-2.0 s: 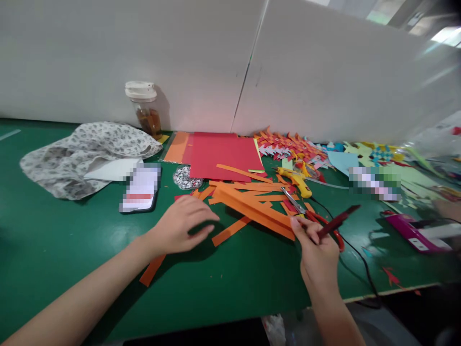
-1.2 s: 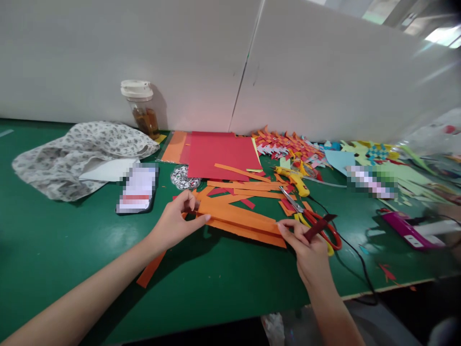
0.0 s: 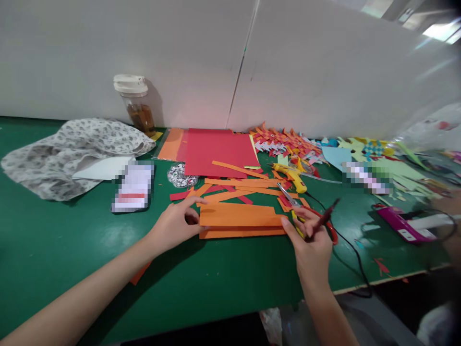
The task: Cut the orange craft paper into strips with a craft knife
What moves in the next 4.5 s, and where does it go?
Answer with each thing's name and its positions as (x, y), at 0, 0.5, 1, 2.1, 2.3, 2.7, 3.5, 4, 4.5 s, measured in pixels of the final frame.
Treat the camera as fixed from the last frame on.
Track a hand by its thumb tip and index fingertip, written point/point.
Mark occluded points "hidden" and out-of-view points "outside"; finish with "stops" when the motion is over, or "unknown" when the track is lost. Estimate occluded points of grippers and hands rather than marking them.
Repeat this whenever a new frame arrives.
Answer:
folded orange craft paper: (241, 220) (242, 216) (240, 216) (234, 214) (233, 212) (236, 214) stops
magenta craft knife: (324, 218) (285, 233) (274, 237) (281, 225) (276, 223) (265, 237) (296, 222) (276, 236) (274, 236)
right hand: (283, 220)/(306, 237) (268, 229)/(278, 243) (263, 230)/(283, 251) (265, 225)/(270, 227) (259, 225)/(269, 227) (258, 227)/(279, 249) (268, 222)/(287, 240) (260, 233)/(257, 234) (257, 234)/(257, 236)

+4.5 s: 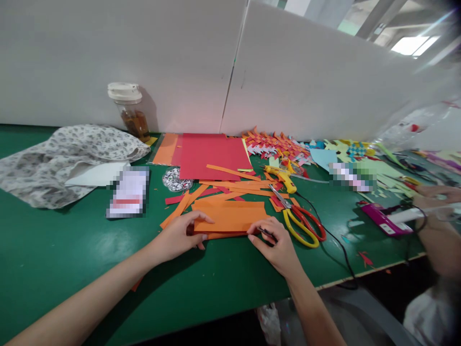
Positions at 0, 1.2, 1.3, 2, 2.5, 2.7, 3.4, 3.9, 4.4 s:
magenta craft knife: (267, 235) (263, 236) (261, 237) (253, 238) (278, 227) (259, 231) (263, 229) (271, 210) (246, 238)
left hand: (208, 236)/(210, 225) (209, 237)/(210, 225) (209, 237)/(210, 226) (209, 236)/(210, 225) (212, 230)/(210, 225) (213, 226)/(211, 224) (208, 236)/(214, 222) stops
right hand: (251, 233)/(251, 236) (246, 233)/(248, 239) (246, 233)/(251, 242) (239, 234)/(244, 241) (257, 221)/(270, 239) (243, 232)/(254, 238) (256, 233)/(251, 231) (276, 219)/(261, 224) (252, 235)/(245, 235)

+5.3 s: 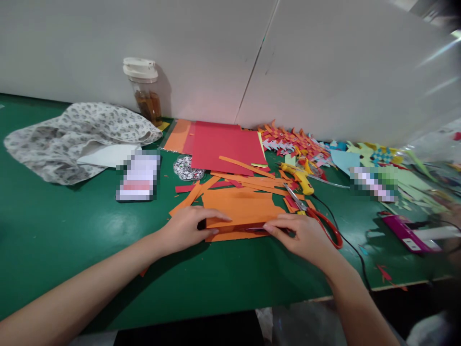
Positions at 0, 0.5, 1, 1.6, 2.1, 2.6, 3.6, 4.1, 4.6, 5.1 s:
magenta craft knife: (263, 229) (276, 226) (286, 225) (280, 233) (279, 214) (281, 211) (312, 225) (255, 230) (256, 228) (277, 225)
left hand: (217, 230)/(228, 221) (216, 230)/(228, 221) (216, 230)/(228, 221) (216, 230)/(228, 221) (208, 235)/(229, 222) stops
right hand: (267, 226)/(264, 231) (279, 223)/(277, 229) (286, 222)/(285, 228) (293, 230)/(294, 231) (275, 223)/(278, 215) (268, 220)/(270, 221) (276, 225)/(273, 227) (236, 226)/(243, 235) (238, 224)/(246, 232) (260, 221)/(268, 230)

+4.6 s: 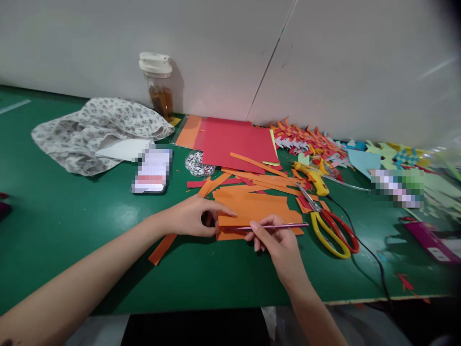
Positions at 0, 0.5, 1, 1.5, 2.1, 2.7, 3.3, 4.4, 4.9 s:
magenta craft knife: (270, 227) (292, 225) (270, 229) (289, 227) (268, 229) (287, 225) (280, 233) (279, 229) (286, 227)
right hand: (251, 222)/(259, 230) (273, 220)/(281, 229) (249, 223)/(257, 233) (268, 222)/(277, 230) (249, 224)/(258, 234) (266, 221)/(276, 231) (259, 227)/(267, 236) (260, 225)/(267, 234) (266, 223)/(275, 233)

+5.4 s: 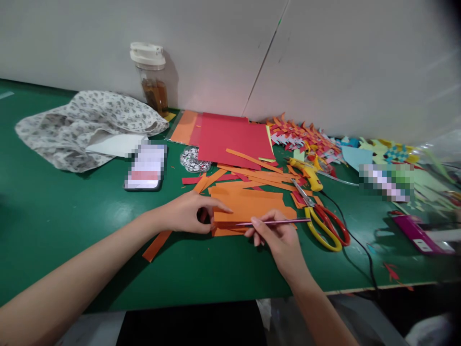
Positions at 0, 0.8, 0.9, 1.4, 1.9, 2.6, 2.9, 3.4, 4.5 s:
magenta craft knife: (273, 222) (293, 221) (287, 223) (262, 223) (276, 222) (266, 223) (281, 223) (275, 222) (270, 223)
right hand: (253, 219)/(262, 228) (269, 216)/(277, 226) (263, 217)/(271, 227) (241, 219)/(248, 228) (254, 218)/(263, 227) (245, 218)/(254, 227) (255, 219)/(264, 228) (251, 217)/(260, 227) (247, 218)/(257, 228)

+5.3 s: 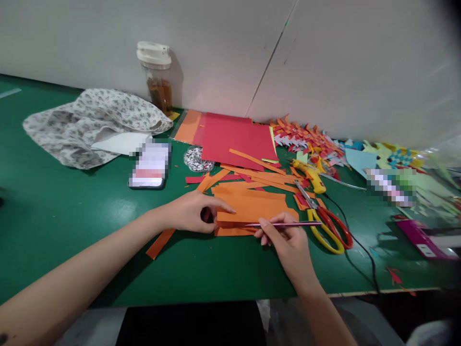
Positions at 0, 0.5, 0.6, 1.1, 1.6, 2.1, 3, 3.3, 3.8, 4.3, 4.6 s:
folded orange craft paper: (254, 211) (255, 213) (255, 214) (262, 191) (273, 188) (276, 191) (266, 202) (256, 203) (255, 201) (251, 209) (252, 212)
magenta craft knife: (284, 224) (295, 228) (296, 230) (306, 257) (277, 243) (276, 246) (346, 265) (296, 241) (279, 232) (274, 243) (297, 253)
left hand: (214, 225)/(232, 215) (220, 226)/(232, 214) (222, 226)/(231, 213) (230, 207)/(225, 199) (235, 210)/(224, 202) (235, 209)/(222, 203) (226, 207)/(224, 197) (214, 207)/(217, 198) (237, 227)/(237, 228) stops
right hand: (260, 219)/(270, 230) (270, 220)/(278, 232) (271, 221)/(278, 233) (289, 231)/(283, 239) (242, 221)/(263, 235) (241, 221)/(261, 235) (293, 240)/(321, 260) (277, 236)/(283, 247) (273, 227)/(265, 234) (263, 244)/(263, 254) (269, 248)/(284, 258)

